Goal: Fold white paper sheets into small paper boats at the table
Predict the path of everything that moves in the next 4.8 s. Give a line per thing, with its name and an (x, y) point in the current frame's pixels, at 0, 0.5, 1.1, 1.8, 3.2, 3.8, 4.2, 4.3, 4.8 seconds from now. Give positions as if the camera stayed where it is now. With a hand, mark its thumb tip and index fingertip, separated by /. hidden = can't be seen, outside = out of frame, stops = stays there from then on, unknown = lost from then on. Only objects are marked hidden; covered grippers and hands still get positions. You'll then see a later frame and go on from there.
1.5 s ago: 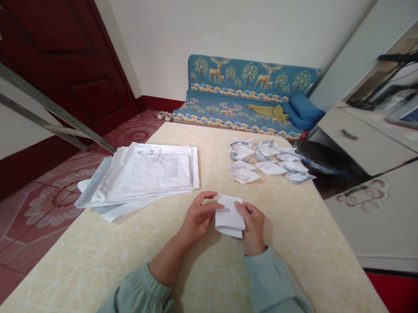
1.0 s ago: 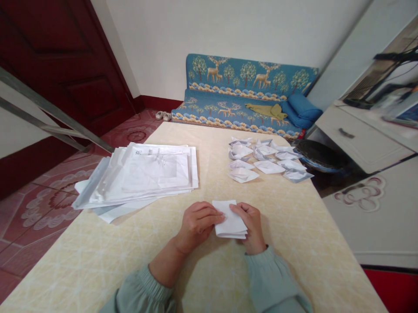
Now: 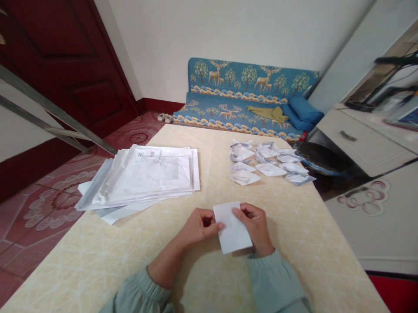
folded white paper sheet: (232, 227) (210, 194) (230, 203) (231, 202) (235, 199) (230, 201) (226, 200) (225, 202) (223, 203)
left hand: (224, 226)/(221, 231) (210, 203)/(210, 217) (219, 213)/(216, 224) (221, 215)/(219, 228) (196, 196)/(197, 208) (218, 210)/(212, 224) (223, 218)/(219, 230) (221, 218)/(217, 229) (219, 213)/(217, 223)
right hand: (235, 211)/(236, 217) (219, 215)/(219, 213) (228, 211)/(232, 220) (233, 207)/(238, 221) (249, 207)/(252, 216) (245, 207)/(246, 215) (228, 208)/(230, 222) (239, 204)/(240, 218) (225, 211)/(229, 226)

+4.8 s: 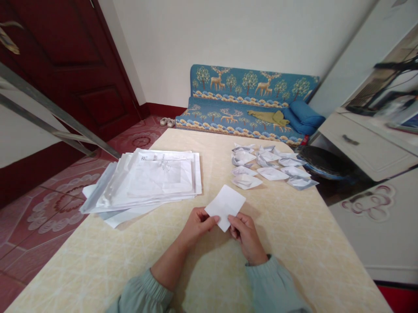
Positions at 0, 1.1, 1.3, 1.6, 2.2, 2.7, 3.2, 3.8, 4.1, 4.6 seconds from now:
folded white paper sheet: (225, 207) (232, 198) (223, 210) (220, 210) (222, 214) (221, 217) (223, 226) (229, 208) (224, 204) (225, 205)
left hand: (221, 218)/(219, 227) (206, 203)/(206, 212) (210, 204)/(213, 213) (214, 209)/(220, 208) (214, 210)/(211, 191) (215, 210)/(212, 193) (213, 209)/(211, 206) (215, 214)/(214, 216) (212, 208)/(211, 207) (209, 205)/(206, 204)
right hand: (227, 215)/(231, 230) (241, 215)/(244, 226) (240, 220)/(245, 229) (236, 220)/(241, 230) (235, 211)/(229, 218) (233, 210)/(227, 220) (247, 206)/(228, 215) (232, 211)/(226, 209) (229, 213)/(229, 211) (233, 216)/(232, 208)

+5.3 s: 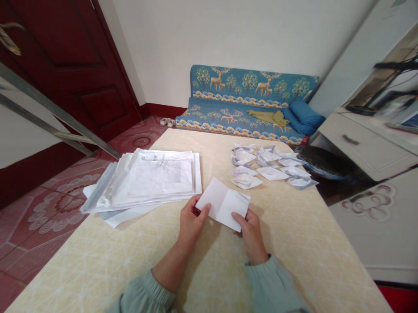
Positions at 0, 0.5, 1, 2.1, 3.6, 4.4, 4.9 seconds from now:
left hand: (210, 204)/(206, 198) (210, 205)/(207, 199) (210, 205)/(208, 201) (210, 206)/(209, 204) (219, 213)/(222, 213) (215, 208)/(218, 220) (212, 207)/(216, 220)
right hand: (231, 212)/(231, 208) (231, 210)/(231, 207) (231, 210)/(231, 206) (233, 213)/(232, 210) (231, 213)/(223, 209) (224, 218)/(217, 213) (223, 218)/(217, 212)

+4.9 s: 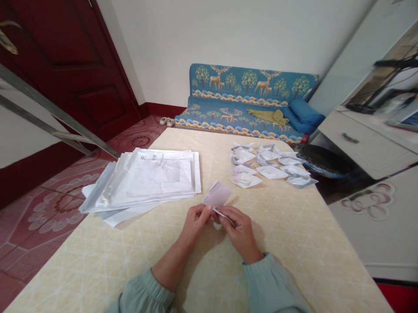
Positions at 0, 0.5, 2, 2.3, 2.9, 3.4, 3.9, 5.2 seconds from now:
left hand: (211, 206)/(216, 219) (213, 207)/(214, 222) (220, 211)/(221, 221) (220, 212)/(220, 221) (214, 206)/(213, 219) (214, 210)/(207, 222) (212, 210)/(206, 223) (205, 236)/(217, 229)
right hand: (223, 217)/(216, 211) (223, 217)/(217, 210) (225, 216)/(217, 209) (227, 215)/(219, 207) (236, 219)/(223, 206) (228, 215)/(221, 211) (232, 222)/(217, 217) (231, 214)/(228, 208)

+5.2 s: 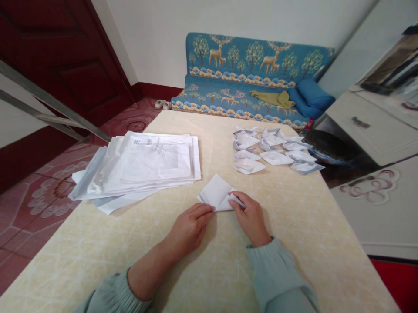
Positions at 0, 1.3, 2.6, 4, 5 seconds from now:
right hand: (232, 201)/(229, 195) (231, 206)/(231, 196) (230, 200)/(234, 203) (229, 200)/(228, 198) (229, 200)/(229, 198)

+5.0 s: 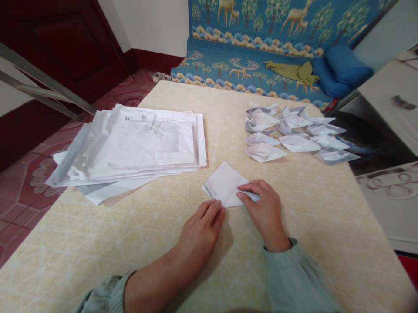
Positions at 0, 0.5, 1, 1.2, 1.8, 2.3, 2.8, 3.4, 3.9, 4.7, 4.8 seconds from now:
left hand: (219, 221)/(226, 211) (217, 221)/(227, 209) (226, 214)/(229, 207) (227, 215)/(232, 210) stops
right hand: (240, 192)/(239, 189) (239, 192)/(239, 189) (241, 190)/(239, 189) (241, 187)/(241, 188) (227, 188)/(230, 170) (215, 198)/(224, 170) (248, 172)/(257, 153) (235, 183)/(242, 158) (230, 212)/(237, 184) (241, 203)/(247, 183) (237, 207)/(237, 187)

